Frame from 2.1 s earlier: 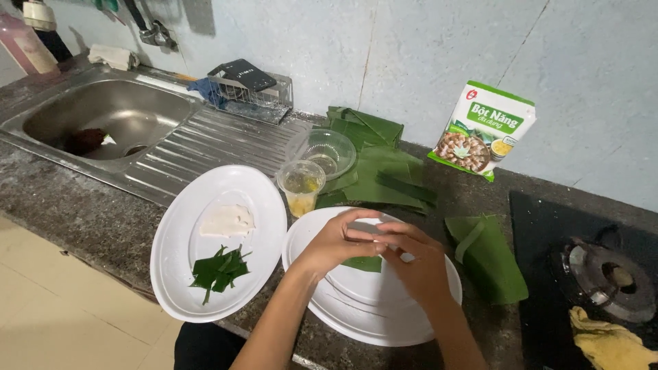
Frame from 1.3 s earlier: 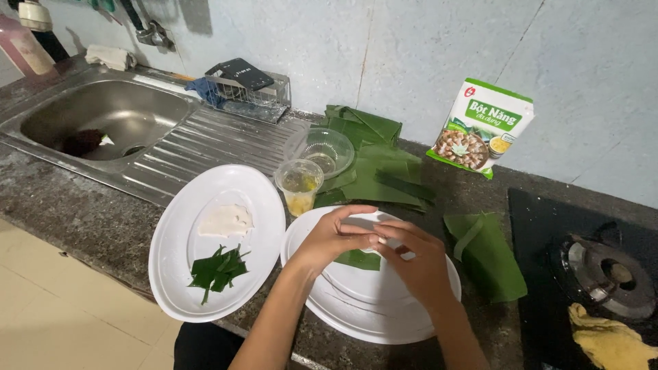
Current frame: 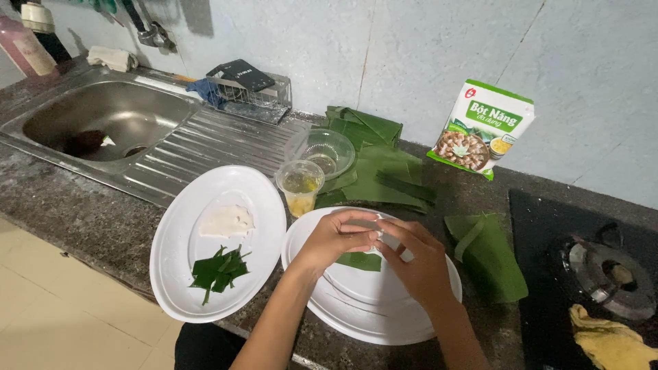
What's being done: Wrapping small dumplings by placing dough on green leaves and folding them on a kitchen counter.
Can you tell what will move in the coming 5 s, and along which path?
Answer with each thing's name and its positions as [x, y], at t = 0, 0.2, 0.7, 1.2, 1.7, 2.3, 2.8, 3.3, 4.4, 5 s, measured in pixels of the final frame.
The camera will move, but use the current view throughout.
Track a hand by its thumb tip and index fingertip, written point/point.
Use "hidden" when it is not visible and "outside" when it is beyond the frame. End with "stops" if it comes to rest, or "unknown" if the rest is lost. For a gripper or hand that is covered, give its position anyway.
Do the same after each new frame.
small piece of white dough: [378, 235] [378, 240] [377, 241] [380, 237] [378, 232] [379, 234] [378, 240] [376, 241] [368, 259] [348, 268]
small rectangular banana leaf: [361, 261] [361, 261] [361, 261] [361, 261] [361, 261] [361, 261] [361, 261] [361, 261] [352, 262] [342, 275]
left hand: [379, 239]/[379, 217] [380, 246]/[378, 214] [380, 254]/[378, 216] [377, 240]/[377, 218] [375, 233]/[378, 225] [378, 238]/[380, 223] [379, 245]/[376, 215] [380, 247]/[375, 212] [341, 266]/[334, 257] [341, 289]/[346, 252]
right hand: [378, 244]/[377, 226] [377, 244]/[372, 235] [376, 246]/[373, 238] [379, 240]/[375, 230] [388, 236]/[382, 233] [380, 241]/[379, 222] [375, 245]/[373, 235] [374, 245]/[372, 236] [369, 260]/[365, 255] [351, 270]/[346, 264]

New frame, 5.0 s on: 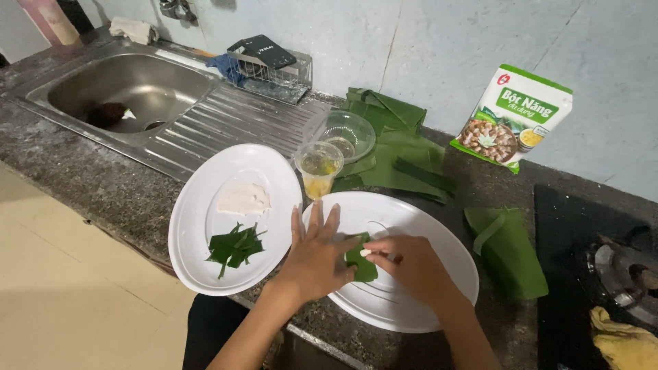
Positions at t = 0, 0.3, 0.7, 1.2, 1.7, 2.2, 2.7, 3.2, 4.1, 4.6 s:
white plastic spoon: [383, 229] [383, 229] [383, 229] [383, 229] [385, 233] [381, 244] [379, 249] [384, 245] [376, 246] [376, 248]
right hand: [368, 255]/[362, 249] [366, 257]/[362, 255] [369, 255]/[364, 254] [372, 256]/[373, 252] [387, 241]/[387, 228] [398, 256]/[379, 248] [401, 270]/[375, 251] [401, 259]/[381, 249] [395, 255]/[378, 249] [399, 260]/[373, 252]

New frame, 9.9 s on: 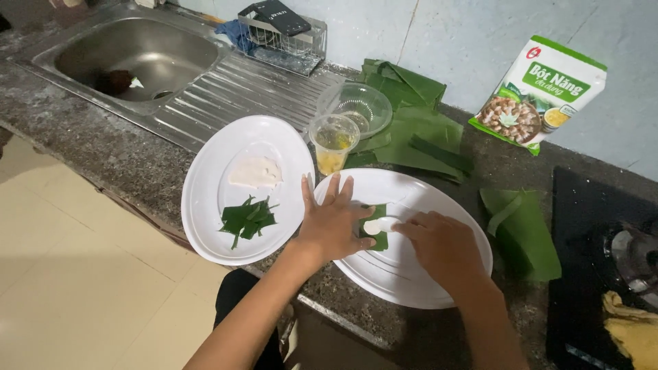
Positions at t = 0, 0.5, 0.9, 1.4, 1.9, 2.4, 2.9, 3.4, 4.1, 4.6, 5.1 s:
white plastic spoon: [393, 224] [386, 226] [389, 224] [393, 223] [393, 223] [392, 215] [391, 218] [392, 217] [409, 205] [364, 132] [349, 156]
left hand: [372, 241]/[371, 212] [372, 241]/[373, 211] [373, 241]/[373, 212] [372, 243]/[372, 213] [373, 244]/[372, 214] [372, 242]/[371, 213] [374, 243]/[372, 212] [374, 244]/[372, 212] [372, 244]/[372, 213] [338, 168]/[304, 112] [348, 177]/[320, 118]
right hand: [407, 235]/[397, 228] [398, 239]/[389, 230] [403, 236]/[394, 230] [407, 233]/[399, 228] [407, 233]/[398, 227] [405, 222]/[398, 218] [401, 217]/[396, 218] [401, 217]/[397, 219] [429, 221]/[411, 211] [372, 140]/[368, 138] [360, 163]/[351, 149]

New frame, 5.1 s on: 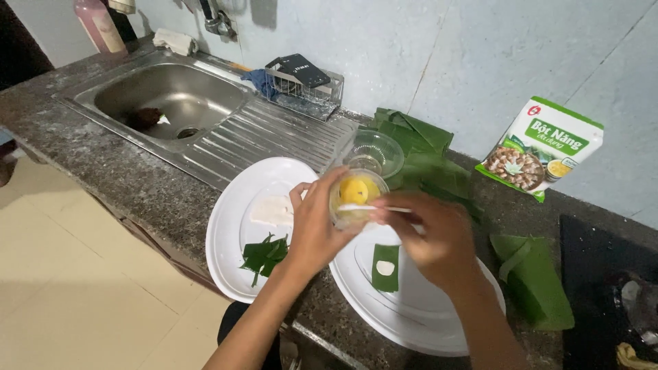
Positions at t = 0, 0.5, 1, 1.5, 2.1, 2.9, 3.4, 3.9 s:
white plastic spoon: [374, 208] [386, 260] [384, 275] [400, 255] [420, 246] [415, 259] stops
clear plastic cup of yellow filling: [358, 198] [372, 253] [372, 258] [377, 235] [353, 175] [355, 183] stops
left hand: [369, 223]/[346, 170] [393, 278]/[363, 218] [392, 284]/[358, 223] [387, 266]/[362, 206] [365, 196]/[338, 153] [375, 274]/[391, 269] [376, 279]/[391, 273] [370, 262]/[381, 252]
right hand: [384, 214]/[376, 202] [406, 279]/[396, 268] [402, 288]/[392, 279] [440, 261]/[422, 252] [445, 243]/[431, 242] [428, 255]/[417, 257] [429, 254]/[418, 254] [435, 253]/[422, 251]

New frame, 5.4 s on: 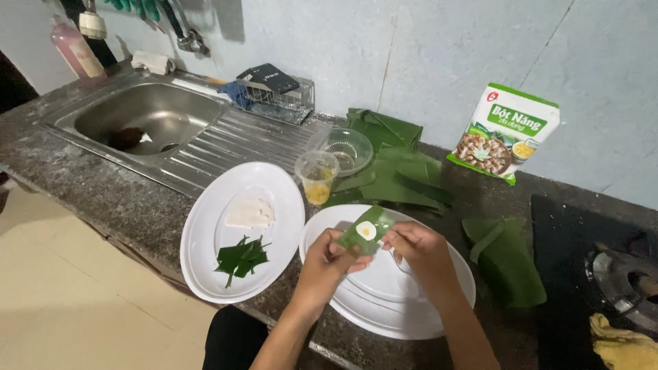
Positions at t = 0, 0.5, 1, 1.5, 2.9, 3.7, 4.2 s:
small piece of white dough: [366, 230] [368, 248] [374, 256] [374, 257] [367, 258] hidden hidden
small rectangular banana leaf: [365, 232] [370, 250] [375, 257] [376, 257] [368, 266] stops
left hand: [357, 250]/[358, 244] [368, 261]/[380, 253] [372, 269]/[383, 263] [373, 269]/[383, 264] [351, 247]/[368, 245] [368, 255]/[369, 240] [368, 252]/[370, 240]
right hand: [392, 236]/[382, 237] [372, 253]/[371, 230] [378, 247]/[375, 232] [376, 255]/[375, 232] [393, 256]/[373, 250] [386, 248]/[374, 245] [384, 254]/[374, 243]

